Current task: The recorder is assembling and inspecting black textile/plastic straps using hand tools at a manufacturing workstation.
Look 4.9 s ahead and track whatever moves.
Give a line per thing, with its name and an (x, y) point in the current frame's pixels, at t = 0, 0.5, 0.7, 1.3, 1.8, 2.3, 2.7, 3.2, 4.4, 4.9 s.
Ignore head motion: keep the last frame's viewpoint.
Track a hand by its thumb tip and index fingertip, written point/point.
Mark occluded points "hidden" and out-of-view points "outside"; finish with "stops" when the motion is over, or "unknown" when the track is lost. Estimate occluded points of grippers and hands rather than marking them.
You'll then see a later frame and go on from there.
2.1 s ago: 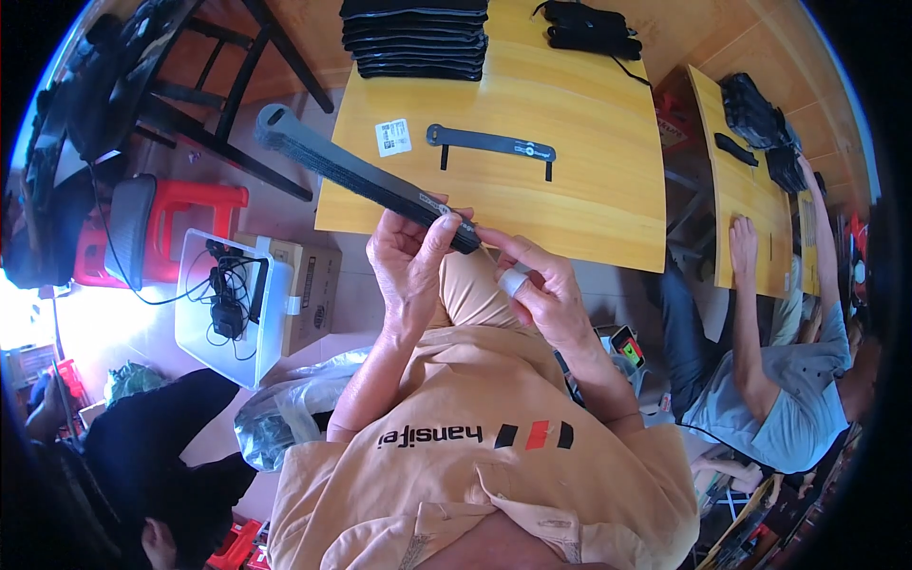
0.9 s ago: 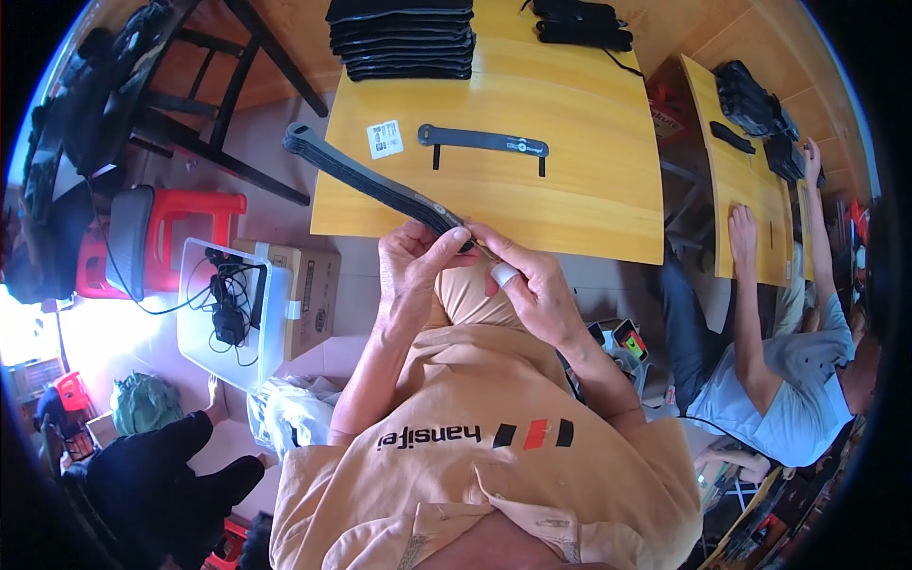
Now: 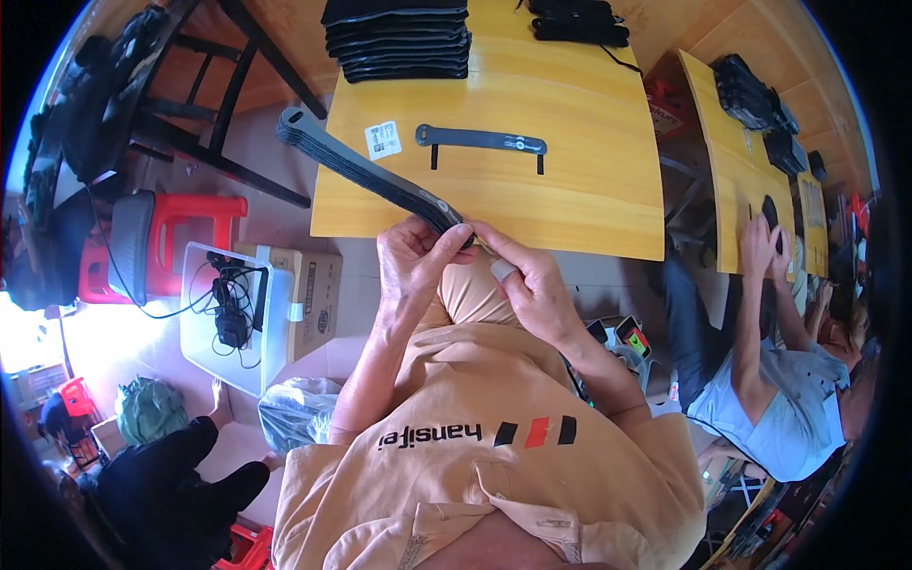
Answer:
stack of black hook-and-loop straps: (370, 175) (382, 170) (385, 172) (439, 182) (467, 208) (503, 231) (520, 252) (390, 290) (362, 163) (362, 163)
single black strap with white logo: hidden hidden hidden hidden hidden (500, 266) (516, 274) (789, 152) (437, 224) (451, 238)
small screwdriver with orange and black handle: (502, 265) (510, 265) (512, 269) (523, 258) (527, 284) (533, 272) (555, 273) (775, 234) (571, 277) (573, 255)
left hand: (461, 227)/(462, 223) (466, 249)/(468, 237) (466, 251)/(468, 235) (476, 257)/(478, 260) (490, 305)/(494, 297) (475, 280)/(490, 297) (486, 282)/(495, 308) (350, 335)/(365, 349) (518, 276)/(527, 276) (479, 226)/(495, 228)
right hand: (507, 264)/(476, 220) (507, 270)/(479, 235) (506, 270)/(482, 236) (495, 273)/(501, 256) (504, 302)/(509, 307) (517, 270)/(521, 284) (543, 253)/(534, 273) (810, 198)/(810, 209) (548, 263)/(552, 251) (541, 249)/(540, 248)

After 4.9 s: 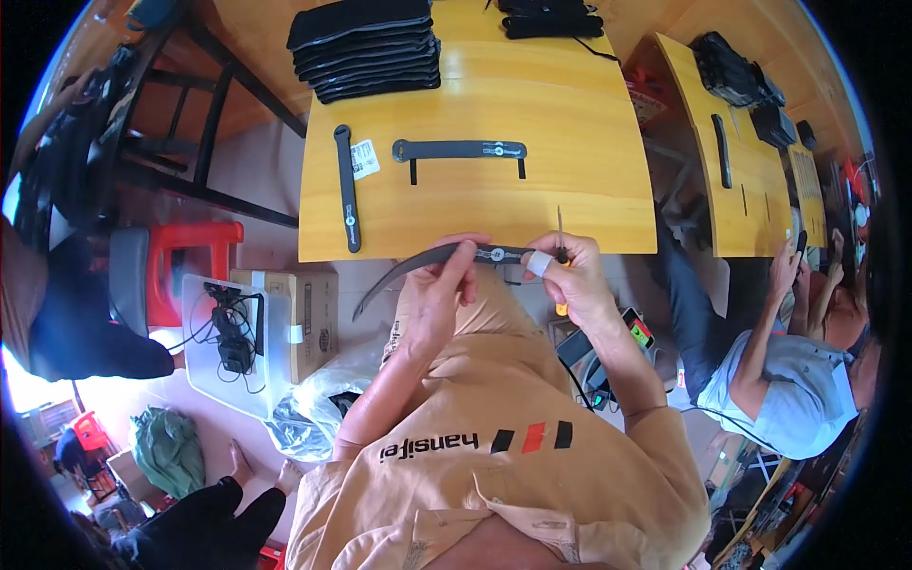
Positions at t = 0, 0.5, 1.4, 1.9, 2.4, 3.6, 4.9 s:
single black strap with white logo: (435, 255) (454, 179) (460, 142) (461, 143) (461, 144) (463, 146) (466, 153)
small screwdriver with orange and black handle: (561, 261) (569, 198) (554, 172) (553, 173) (555, 173) (548, 167) (515, 174)
left hand: (462, 241)/(478, 241) (387, 192)/(389, 191) (395, 161)/(391, 161) (394, 162)/(391, 163) (395, 162)/(392, 164) (395, 162)/(390, 163) (484, 191)/(485, 153)
right hand: (528, 258)/(527, 256) (538, 192)/(540, 190) (530, 168)/(529, 167) (529, 168)/(529, 166) (530, 169)/(530, 167) (529, 164)/(529, 163) (517, 171)/(508, 150)

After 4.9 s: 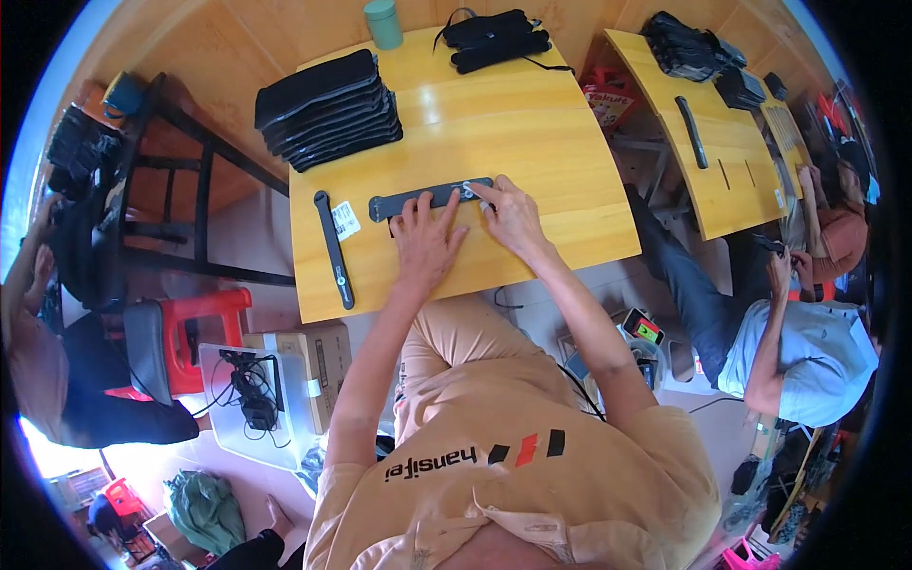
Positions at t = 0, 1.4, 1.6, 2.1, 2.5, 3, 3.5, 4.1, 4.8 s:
stack of black hook-and-loop straps: hidden (320, 270) (360, 270) (351, 276) (337, 278) (328, 284) (320, 319) (335, 288) (332, 288)
small screwdriver with orange and black handle: (487, 208) (466, 299) (438, 313) (475, 314) (468, 329) (470, 331) (470, 329) (499, 320) (479, 335)
left hand: (461, 230)/(455, 194) (346, 282)/(341, 287) (392, 285)/(391, 288) (385, 285)/(394, 276) (395, 292)/(391, 280) (400, 296)/(388, 283) (412, 305)/(389, 287) (397, 299)/(389, 285) (407, 299)/(395, 282)
right hand: (489, 205)/(477, 186) (455, 295)/(443, 278) (418, 317)/(410, 285) (457, 301)/(432, 276) (463, 332)/(430, 288) (464, 332)/(432, 294) (463, 329)/(433, 291) (483, 304)/(459, 270) (476, 335)/(439, 292)

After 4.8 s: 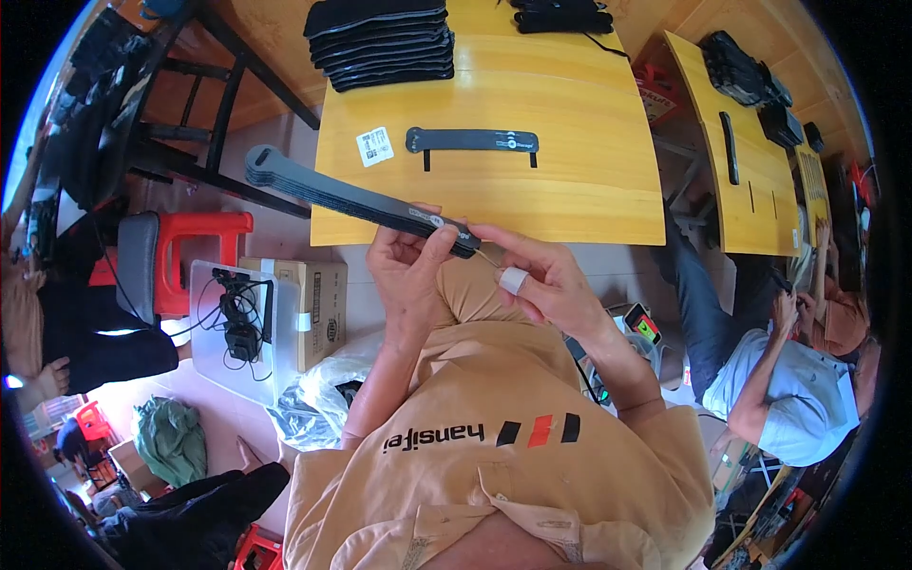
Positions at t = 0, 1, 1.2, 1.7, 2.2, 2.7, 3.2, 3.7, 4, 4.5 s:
stack of black hook-and-loop straps: (361, 202) (353, 228) (354, 232) (356, 227) (364, 203) (374, 194) (394, 185) (413, 189) (435, 198) (496, 236)
small screwdriver with orange and black handle: (513, 279) (512, 274) (512, 280) (509, 272) (517, 268) (511, 265) (515, 264) (531, 256) (533, 266) (536, 285)
left hand: (444, 227)/(432, 207) (462, 237)/(438, 212) (462, 236)/(438, 214) (465, 236)/(447, 209) (468, 235)/(452, 207) (470, 246)/(462, 225) (465, 248)/(468, 232) (470, 254)/(473, 241) (472, 283)/(474, 278) (475, 301)/(485, 310)
right hand: (509, 279)/(479, 226) (505, 270)/(479, 228) (499, 263)/(476, 230) (501, 258)/(480, 217) (500, 258)/(474, 228) (512, 261)/(475, 229) (510, 269)/(474, 243) (503, 258)/(508, 244) (485, 290)/(490, 277) (514, 278)/(521, 294)

